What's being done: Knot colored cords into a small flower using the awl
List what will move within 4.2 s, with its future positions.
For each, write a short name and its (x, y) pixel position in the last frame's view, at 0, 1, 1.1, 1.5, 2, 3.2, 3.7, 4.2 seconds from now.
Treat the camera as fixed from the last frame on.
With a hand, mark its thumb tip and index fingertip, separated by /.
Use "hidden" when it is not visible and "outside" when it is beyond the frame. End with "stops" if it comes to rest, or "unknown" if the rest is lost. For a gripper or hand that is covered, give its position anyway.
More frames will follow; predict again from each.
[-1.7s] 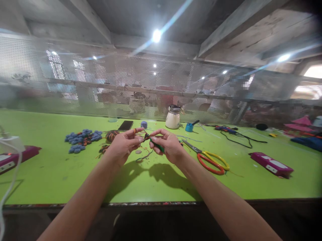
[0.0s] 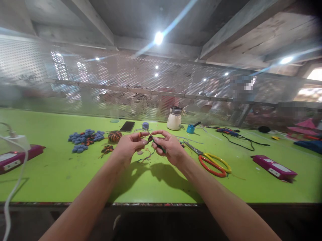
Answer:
right hand: (154, 139)/(153, 134) (154, 139)/(150, 133) (153, 139)/(150, 134) (152, 141)/(148, 135) (156, 144)/(148, 141) (163, 147)/(149, 142) (153, 145)/(145, 141) (150, 142)/(147, 140)

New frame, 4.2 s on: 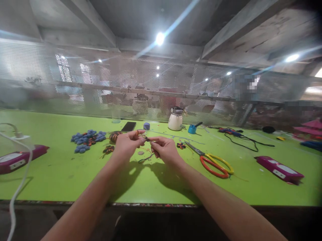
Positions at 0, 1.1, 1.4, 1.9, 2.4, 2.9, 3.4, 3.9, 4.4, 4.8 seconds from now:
green-handled awl: (156, 144) (156, 143) (158, 143) (158, 142) (157, 144) (156, 145) (156, 152) (156, 143) (161, 141) (163, 140)
small multicolored cord flower: (147, 139) (144, 141) (146, 141) (150, 139) (148, 143) (148, 146) (149, 143) (147, 140) stops
left hand: (148, 139)/(146, 132) (143, 143)/(142, 138) (145, 147)/(147, 139) (149, 143)/(148, 134) (151, 143)/(146, 131) (151, 148)/(149, 134) (151, 144)/(148, 131) (146, 141)/(146, 130) stops
right hand: (151, 143)/(147, 140) (153, 147)/(143, 141) (153, 144)/(145, 139) (154, 143)/(148, 139) (155, 145)/(146, 142) (151, 147)/(148, 147) (150, 142)/(150, 142) (152, 142)/(149, 139) (157, 142)/(154, 142) (160, 143)/(156, 142)

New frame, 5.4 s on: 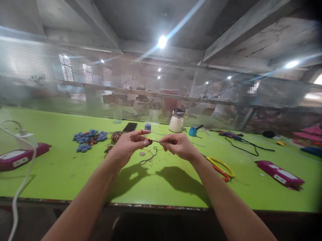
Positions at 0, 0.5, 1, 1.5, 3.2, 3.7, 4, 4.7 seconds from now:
green-handled awl: (164, 142) (161, 143) (161, 149) (161, 149) (156, 147) (160, 150) (159, 146) hidden
left hand: (152, 142)/(151, 132) (149, 143)/(149, 136) (151, 140)/(149, 134) (153, 142)/(147, 139) (151, 149)/(147, 126) (149, 143)/(145, 131) (146, 144)/(146, 133) (151, 148)/(148, 136)
right hand: (161, 144)/(158, 144) (157, 144)/(155, 144) (155, 141)/(151, 137) (155, 140)/(150, 134) (153, 148)/(148, 145) (155, 141)/(151, 135) (154, 144)/(149, 138) (162, 148)/(150, 145)

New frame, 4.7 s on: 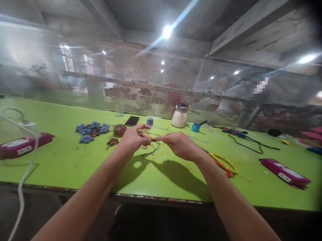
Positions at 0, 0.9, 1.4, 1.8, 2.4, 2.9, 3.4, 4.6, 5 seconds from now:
small multicolored cord flower: (152, 140) (153, 143) (152, 140) (154, 136) (156, 135) (152, 134) (151, 135) (156, 133) (157, 132)
left hand: (154, 142)/(151, 129) (153, 143)/(154, 137) (154, 141)/(152, 130) (154, 136)/(151, 125) (156, 133)/(151, 120) (152, 133)/(148, 121) (151, 132)/(147, 122) (155, 138)/(149, 139) (154, 136)/(153, 130)
right hand: (165, 141)/(153, 139) (168, 146)/(153, 143) (167, 144)/(153, 138) (162, 140)/(153, 135) (157, 137)/(154, 135) (162, 137)/(152, 133) (164, 139)/(152, 134) (160, 134)/(155, 129) (161, 134)/(155, 129)

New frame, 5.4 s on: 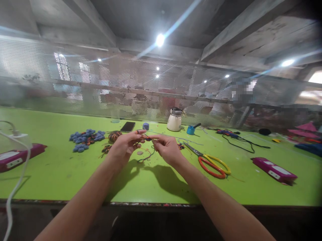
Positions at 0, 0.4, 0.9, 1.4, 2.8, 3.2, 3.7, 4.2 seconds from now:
green-handled awl: (157, 141) (156, 144) (153, 148) (155, 148) (155, 150) (154, 143) (160, 140) (160, 141)
left hand: (145, 136)/(147, 132) (149, 144)/(148, 133) (146, 145)/(148, 133) (149, 141)/(148, 132) (146, 141)/(146, 129) (143, 139)/(143, 127) (143, 139)/(142, 129) (141, 139)/(139, 132)

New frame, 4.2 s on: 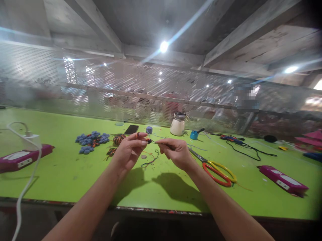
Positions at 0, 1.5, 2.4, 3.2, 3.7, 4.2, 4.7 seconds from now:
green-handled awl: (166, 145) (162, 146) (162, 147) (162, 151) (163, 153) (165, 151) (166, 150)
left hand: (147, 143)/(146, 136) (154, 144)/(150, 130) (156, 143)/(149, 130) (153, 143)/(146, 129) (152, 146)/(149, 129) (153, 145)/(149, 130) (152, 142)/(148, 127)
right hand: (160, 146)/(155, 143) (157, 144)/(152, 137) (158, 144)/(152, 138) (157, 144)/(152, 137) (157, 145)/(152, 139) (159, 144)/(153, 138) (162, 143)/(155, 136)

